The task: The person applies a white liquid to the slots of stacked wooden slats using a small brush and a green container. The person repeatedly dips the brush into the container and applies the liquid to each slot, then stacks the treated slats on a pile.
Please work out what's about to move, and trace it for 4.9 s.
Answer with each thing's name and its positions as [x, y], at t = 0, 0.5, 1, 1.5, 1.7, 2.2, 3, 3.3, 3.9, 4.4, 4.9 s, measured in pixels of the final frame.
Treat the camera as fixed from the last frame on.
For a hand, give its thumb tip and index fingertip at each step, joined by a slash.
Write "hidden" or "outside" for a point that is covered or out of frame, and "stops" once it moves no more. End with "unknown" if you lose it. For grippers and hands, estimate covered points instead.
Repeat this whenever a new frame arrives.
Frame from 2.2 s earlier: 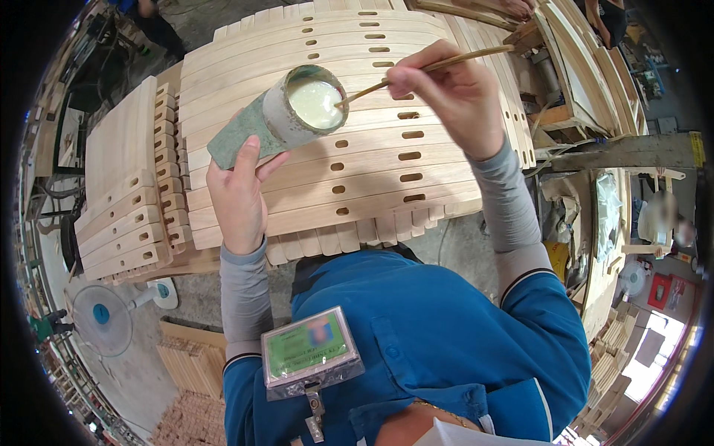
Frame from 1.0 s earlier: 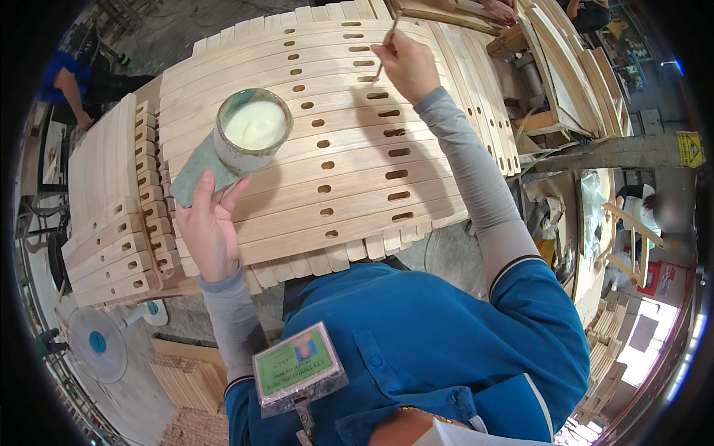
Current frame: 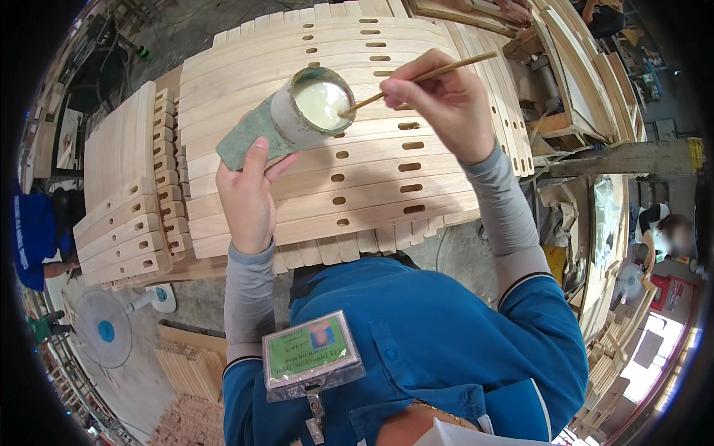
green glue container with handle: [297, 115] [317, 105] [270, 110] [261, 116] [273, 114] [295, 109] [267, 104] [253, 108] [263, 105] [281, 98] [303, 96]
thin wooden brush: [418, 79] [391, 70] [391, 37] [395, 33] [392, 34] [406, 61] [409, 19] [388, 12] [385, 11] [405, 36] [382, 50]
left hand: [259, 141]/[260, 118] [275, 128]/[282, 112] [233, 138]/[236, 124] [226, 147]/[229, 131] [236, 143]/[239, 126] [257, 136]/[260, 116] [231, 134]/[235, 119] [220, 140]/[223, 124] [227, 138]/[228, 122] [239, 131]/[240, 111] [263, 119]/[270, 104]
right hand: [396, 84]/[401, 81] [412, 54]/[406, 60] [382, 29]/[392, 33] [381, 26]/[393, 28] [387, 26]/[395, 27] [385, 70]/[389, 64] [409, 4]/[414, 11] [373, 14]/[386, 15] [374, 13]/[383, 14] [384, 42]/[387, 39] [403, 36]/[397, 41]

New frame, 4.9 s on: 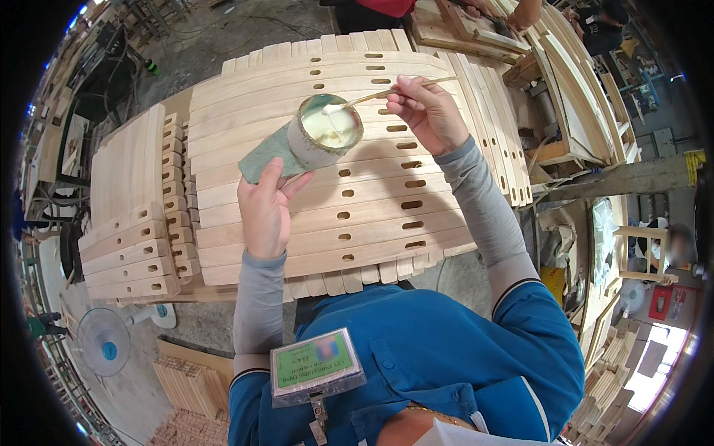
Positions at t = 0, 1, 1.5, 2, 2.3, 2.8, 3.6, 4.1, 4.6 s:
green glue container with handle: [312, 137] [260, 140] [273, 128] [297, 125] [315, 124] [275, 127] [236, 152] [196, 187] [203, 179]
thin wooden brush: [388, 93] [385, 38] [422, 40] [402, 81] [393, 77] [401, 31] [384, 24] [469, 54] [487, 163]
bunch of slotted wooden slats: [330, 87] [330, 87] [330, 87] [330, 87] [330, 87] [330, 87] [330, 87] [330, 87] [337, 110]
left hand: [274, 160]/[280, 143] [229, 167]/[230, 154] [236, 156]/[239, 139] [257, 148]/[259, 126] [276, 145]/[281, 128] [240, 153]/[242, 139] [206, 182]/[206, 168] [166, 212]/[176, 198] [172, 193]/[180, 184]
right hand: [409, 78]/[403, 83] [370, 42]/[381, 41] [409, 39]/[412, 39] [393, 82]/[390, 82] [409, 64]/[407, 71] [399, 18]/[405, 23] [373, 27]/[384, 27] [468, 59]/[458, 49] [473, 158]/[483, 138]

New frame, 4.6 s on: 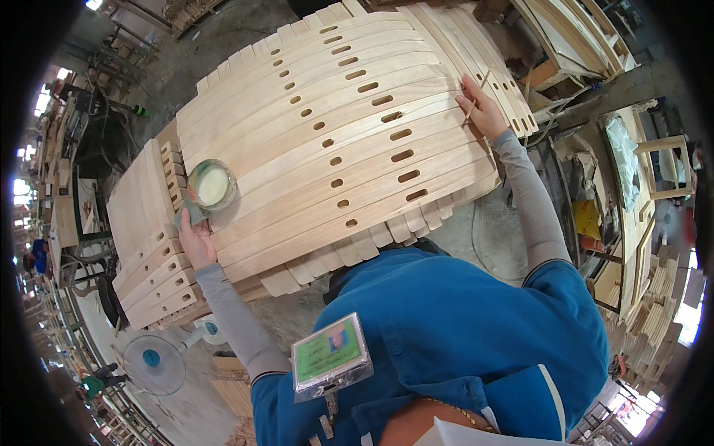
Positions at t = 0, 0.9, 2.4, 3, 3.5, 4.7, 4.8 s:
green glue container with handle: [207, 191] [207, 166] [223, 328] [242, 413] [207, 398] [134, 280] [134, 274]
thin wooden brush: [475, 99] [452, 58] [216, 222] [214, 415] [157, 381] [127, 309] [130, 310]
bunch of slotted wooden slats: [303, 89] [294, 78] [284, 52] stops
left hand: [181, 211]/[188, 201] [184, 195]/[190, 182] [206, 350]/[203, 337] [225, 426]/[222, 418] [205, 412]/[205, 406] [125, 279]/[127, 276] [125, 273]/[128, 270]
right hand: [459, 97]/[464, 75] [424, 81]/[437, 47] [215, 239]/[215, 230] [223, 415]/[220, 420] [164, 379]/[167, 388] [140, 328]/[129, 320] [141, 327]/[131, 319]

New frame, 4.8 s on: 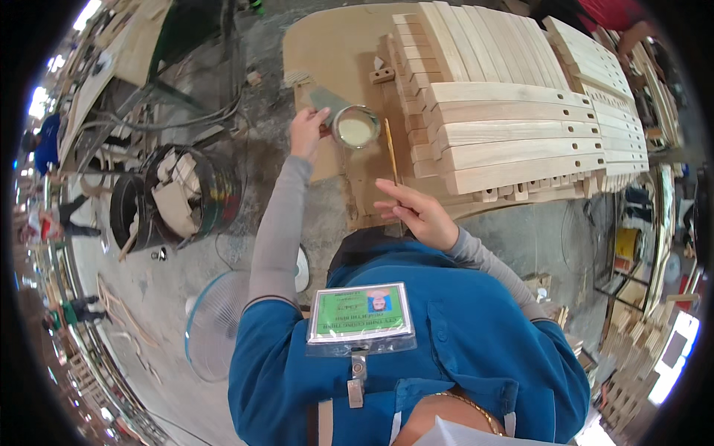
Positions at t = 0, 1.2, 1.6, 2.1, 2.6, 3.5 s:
left hand: [324, 112]/[324, 113] [377, 230]/[388, 212] [515, 251]/[524, 244] [528, 263]/[537, 262] [551, 226]/[539, 226] [621, 342]/[625, 338]
right hand: [396, 206]/[377, 183] [455, 242]/[455, 226] [510, 327]/[512, 323] [521, 320]/[521, 315] [523, 305]/[521, 304] [533, 382]/[532, 387]

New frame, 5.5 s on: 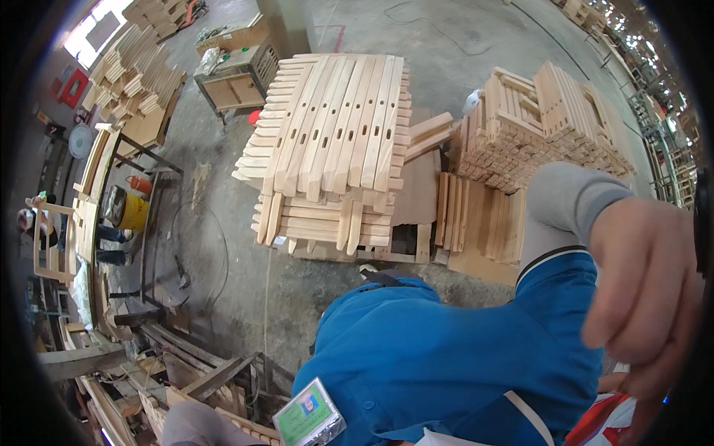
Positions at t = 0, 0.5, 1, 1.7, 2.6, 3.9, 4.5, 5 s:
right hand: [622, 372]/[631, 398] [357, 129]/[353, 128] [351, 143]/[352, 144] [353, 142]/[354, 142] [347, 143]/[345, 144] stops

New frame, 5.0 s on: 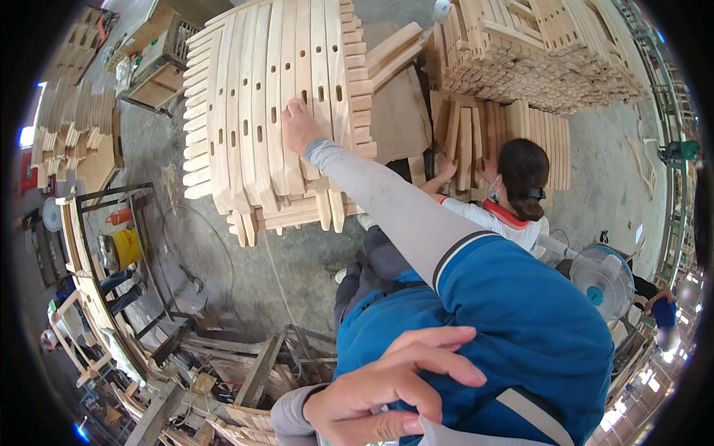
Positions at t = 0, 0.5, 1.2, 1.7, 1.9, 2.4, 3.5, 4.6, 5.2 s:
left hand: [417, 430]/[442, 419] outside/[421, 443] [309, 336]/[295, 352] [328, 347]/[314, 340] [324, 355]/[314, 349] [314, 421]/[314, 426] [335, 442]/outside outside outside
right hand: [286, 124]/[286, 115] [286, 123]/[287, 116] [289, 120]/[287, 112] [297, 109]/[302, 101] [299, 106]/[302, 100] [284, 95]/[286, 84] [269, 440]/outside outside outside

